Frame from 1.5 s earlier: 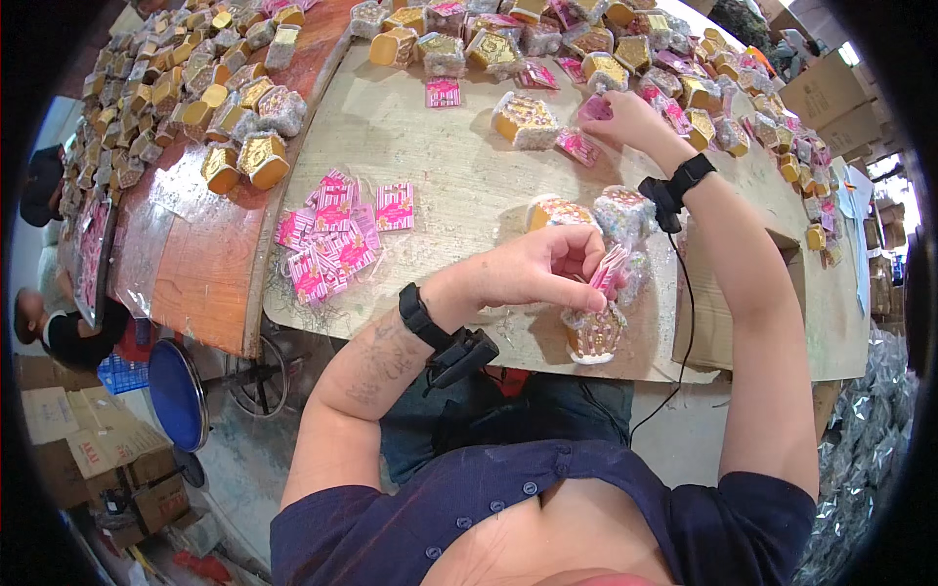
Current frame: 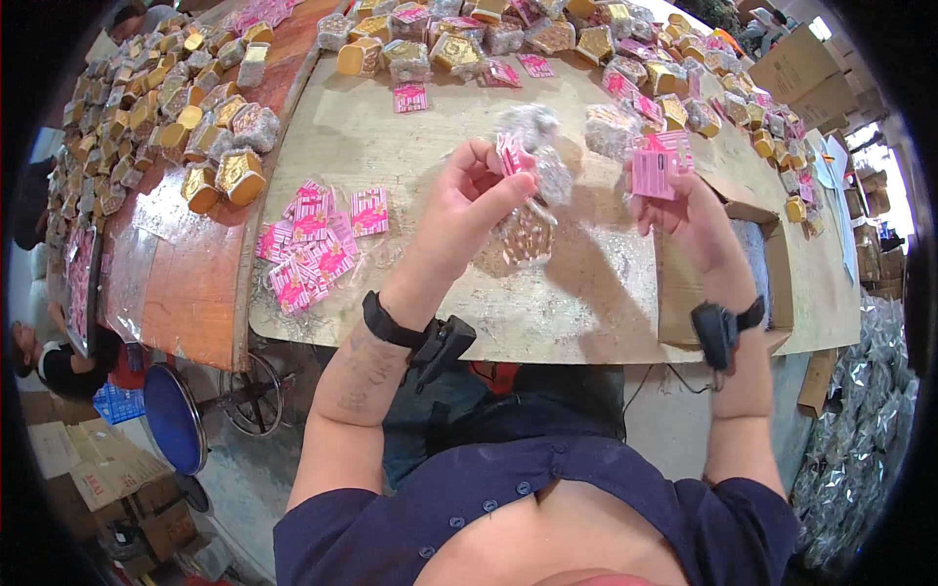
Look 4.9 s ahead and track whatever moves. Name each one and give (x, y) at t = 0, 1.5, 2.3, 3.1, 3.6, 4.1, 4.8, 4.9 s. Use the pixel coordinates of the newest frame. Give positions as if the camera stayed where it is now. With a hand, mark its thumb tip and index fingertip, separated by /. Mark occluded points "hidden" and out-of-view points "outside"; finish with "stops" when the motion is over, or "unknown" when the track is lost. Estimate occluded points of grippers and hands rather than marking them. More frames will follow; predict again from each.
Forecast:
bunch of gingerbread house ornaments with pink tags: (528, 183) (565, 244) (559, 248) (583, 276) (586, 268) stops
thin pale blue string: hidden hidden hidden hidden (769, 238) (784, 226) (639, 202) (637, 195)
left hand: (516, 174)/(517, 159) (558, 239)/(565, 208) (571, 256)/(570, 223) (506, 239)/(542, 221) (499, 233)/(544, 221) (506, 220)/(552, 208) (527, 222)/(573, 212) (532, 221)/(575, 210)
right hand: (668, 171)/(631, 165) (582, 259)/(580, 195) (586, 255)/(569, 194) (731, 246)/(725, 236) (775, 230)/(775, 230) (805, 216)/(793, 210) (662, 203)/(639, 206) (660, 203)/(634, 196)

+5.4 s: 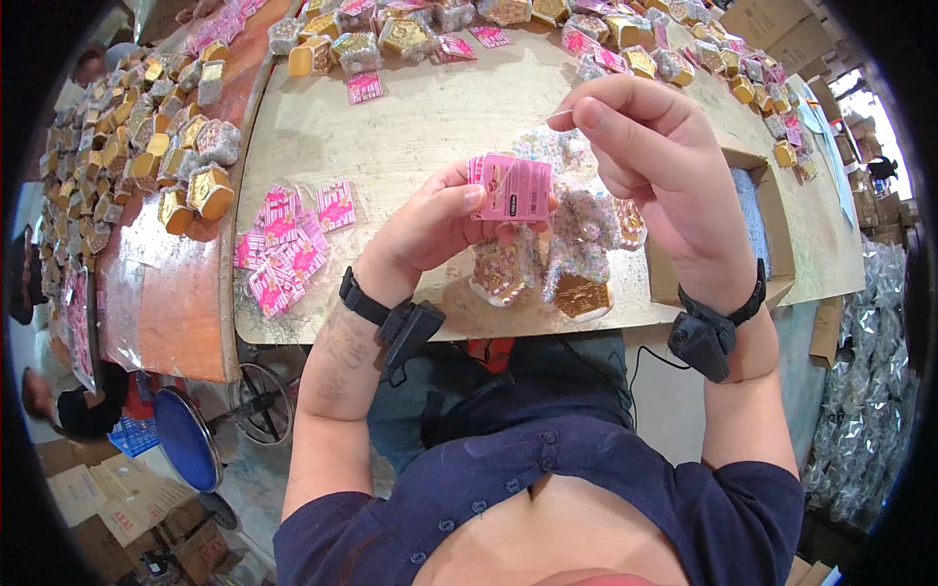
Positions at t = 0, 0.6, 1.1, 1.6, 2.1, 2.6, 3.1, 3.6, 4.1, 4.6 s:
thin pale blue string: (558, 116) (538, 180) (539, 187) (540, 185) (534, 172) (555, 152) (556, 123) (556, 131) (535, 193) (540, 182)
right hand: (587, 112)/(557, 112) (613, 134)/(591, 133) (592, 146)/(589, 147) (591, 173)/(605, 177) (575, 148)/(578, 145) (584, 144)/(571, 139) (602, 101)/(582, 85) (599, 102)/(579, 86) (579, 120)/(571, 114) (598, 130)/(601, 136)

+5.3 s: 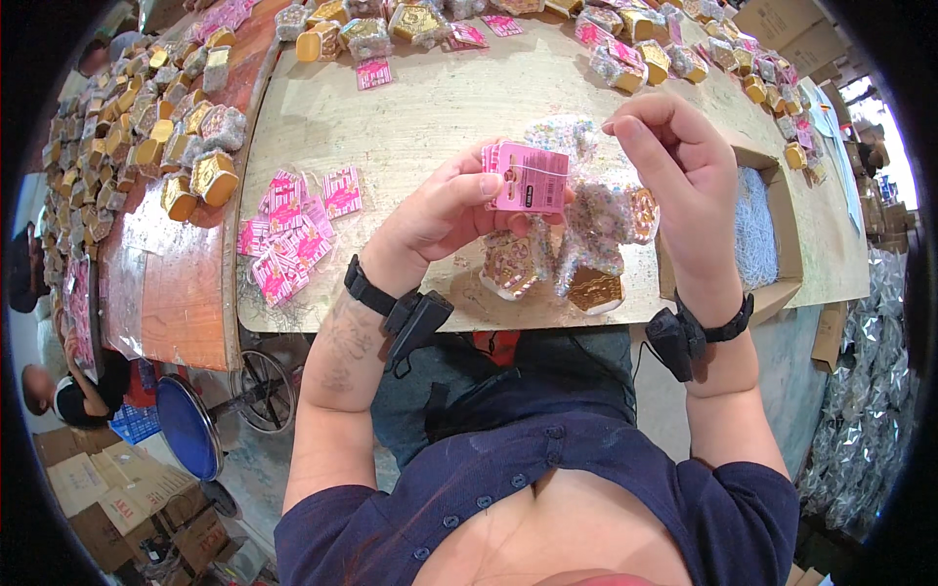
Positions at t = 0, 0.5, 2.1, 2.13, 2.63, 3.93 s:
thin pale blue string: (554, 173) (558, 170) (517, 173) (515, 174) hidden hidden
left hand: (499, 175)/(546, 158) (499, 178)/(550, 161) (497, 176)/(539, 157) (498, 176)/(539, 157) (517, 151)/(553, 146) (568, 194)/(574, 195)
right hand: (617, 126)/(612, 125) (607, 131)/(600, 124) (554, 182)/(548, 168) (550, 180)/(543, 162) (570, 145)/(562, 124) (624, 120)/(604, 106)

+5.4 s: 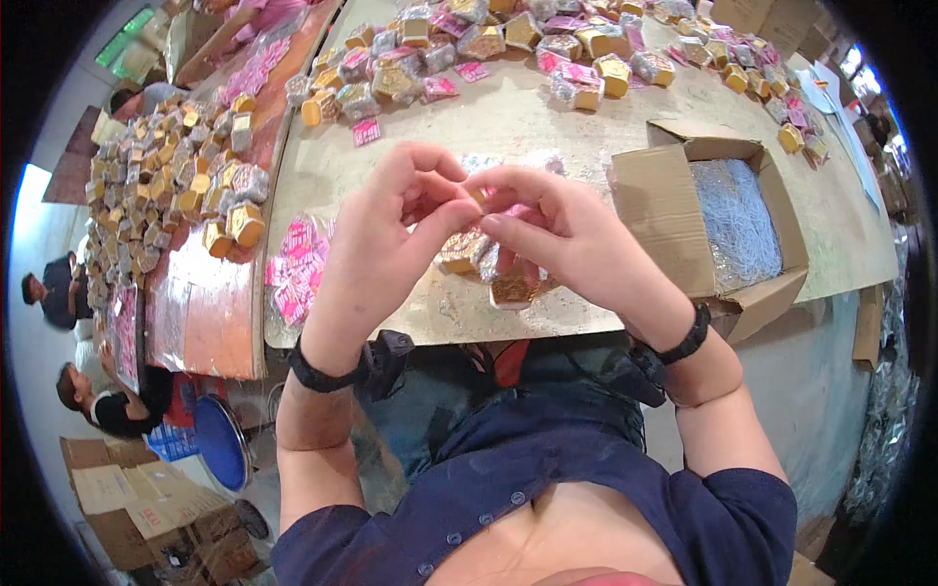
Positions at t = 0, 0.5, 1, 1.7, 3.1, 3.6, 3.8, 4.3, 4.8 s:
bunch of gingerbread house ornaments with pink tags: (509, 246) (504, 231) (518, 229) (528, 231) hidden hidden hidden hidden hidden
cluster of gingerbread house ornaments with pink tags: hidden hidden hidden hidden hidden hidden hidden (469, 122) (490, 178)
gold house ornament with pink tag: (358, 101) (358, 101) (358, 101) (358, 101) (358, 101) (358, 101) (371, 101) (453, 188) (496, 251)
left hand: (466, 205)/(469, 187) (428, 197)/(438, 198) (512, 260)/(519, 251) (496, 282)/(494, 246) (433, 134)/(434, 143) (426, 143)/(428, 152) (418, 141)/(422, 150) (375, 143)/(391, 160) (469, 210)/(464, 157)
right hand: (503, 209)/(486, 197) (523, 214)/(514, 199) (538, 244)/(527, 225) (519, 298)/(508, 280) (599, 89)/(602, 87) (370, 87)/(367, 61) (392, 96)/(392, 80) (467, 181)/(457, 158) (518, 169)/(514, 140)

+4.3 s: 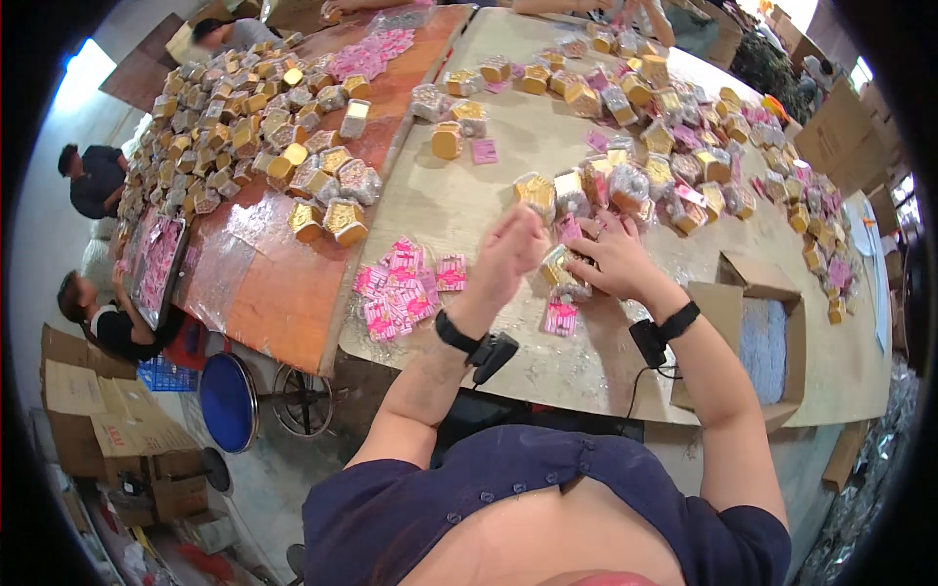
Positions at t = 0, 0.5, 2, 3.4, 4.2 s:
cluster of gingerbread house ornaments with pink tags: (589, 212) (597, 274) (574, 291) (592, 297) (605, 326)
gold house ornament with pink tag: (563, 270) (592, 347) stops
left hand: (523, 216)/(533, 238) (571, 294)/(586, 252) (548, 286)/(548, 270) (593, 280)/(591, 258) (587, 321)/(611, 273)
right hand: (573, 265)/(567, 238) (620, 274)/(624, 247) (611, 254)/(604, 249) (604, 275)/(606, 275) (581, 301)/(579, 317)

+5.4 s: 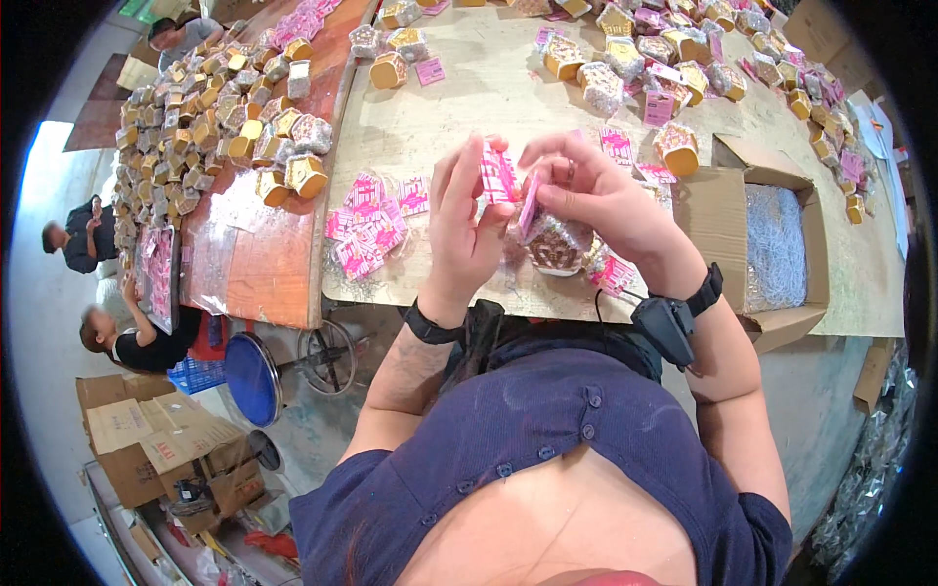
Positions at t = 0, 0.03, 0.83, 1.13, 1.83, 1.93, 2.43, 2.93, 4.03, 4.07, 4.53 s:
cluster of gingerbread house ornaments with pink tags: (535, 223) (535, 222) (525, 223) (520, 233) (513, 231) (512, 236) (493, 241) (488, 233) (499, 252) (499, 252) (506, 238)
left hand: (508, 198)/(465, 131) (512, 198)/(471, 134) (504, 210)/(482, 133) (529, 242)/(504, 164) (518, 252)/(511, 195) (514, 254)/(511, 199) (490, 259)/(461, 207) (504, 239)/(477, 183) (522, 266)/(492, 197) (523, 265)/(492, 197) (517, 253)/(491, 190)
right hand: (538, 196)/(530, 185) (536, 198)/(529, 187) (539, 187)/(534, 180) (521, 197)/(537, 140) (509, 254)/(494, 198) (504, 258)/(494, 197) (565, 134)/(569, 116) (514, 183)/(517, 183) (498, 195)/(490, 214) (499, 196)/(491, 214) (504, 183)/(497, 183)

